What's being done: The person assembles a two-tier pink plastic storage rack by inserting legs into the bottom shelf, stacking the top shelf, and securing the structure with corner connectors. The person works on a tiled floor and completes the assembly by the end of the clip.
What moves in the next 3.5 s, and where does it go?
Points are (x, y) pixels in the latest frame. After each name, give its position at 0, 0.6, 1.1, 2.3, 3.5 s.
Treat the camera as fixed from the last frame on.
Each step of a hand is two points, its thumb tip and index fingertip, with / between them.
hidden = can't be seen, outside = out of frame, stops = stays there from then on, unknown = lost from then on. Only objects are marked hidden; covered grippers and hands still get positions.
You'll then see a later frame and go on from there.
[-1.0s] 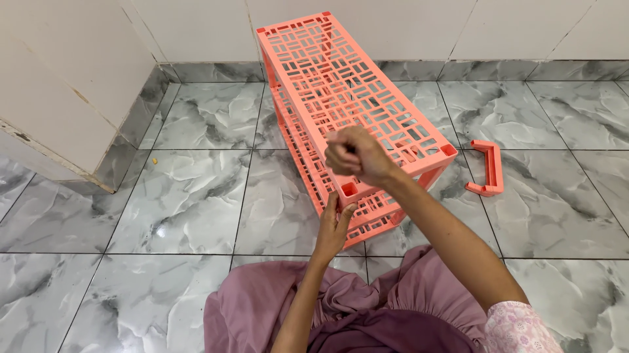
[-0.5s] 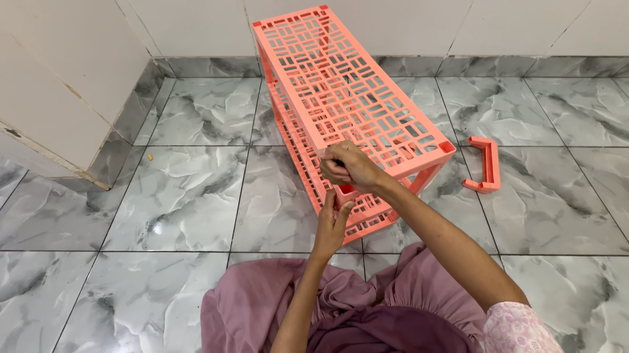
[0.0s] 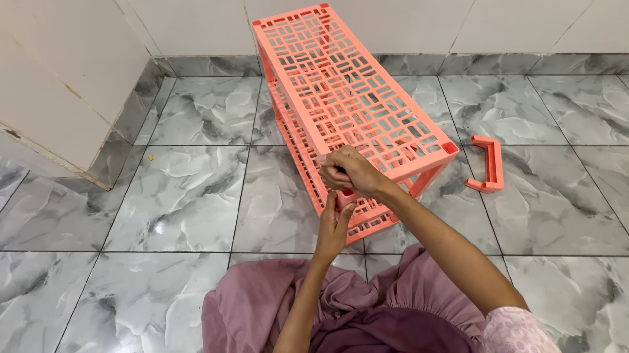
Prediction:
pink plastic storage rack: (344, 109) (345, 108) (344, 111) (318, 112) (308, 108)
left hand: (352, 202)/(345, 187) (349, 204)/(346, 197) (348, 201)/(345, 191) (265, 192)/(267, 180) (369, 189)/(368, 197)
right hand: (321, 155)/(351, 177) (317, 153)/(343, 172) (313, 148)/(346, 169) (356, 153)/(358, 130) (462, 175)/(479, 160)

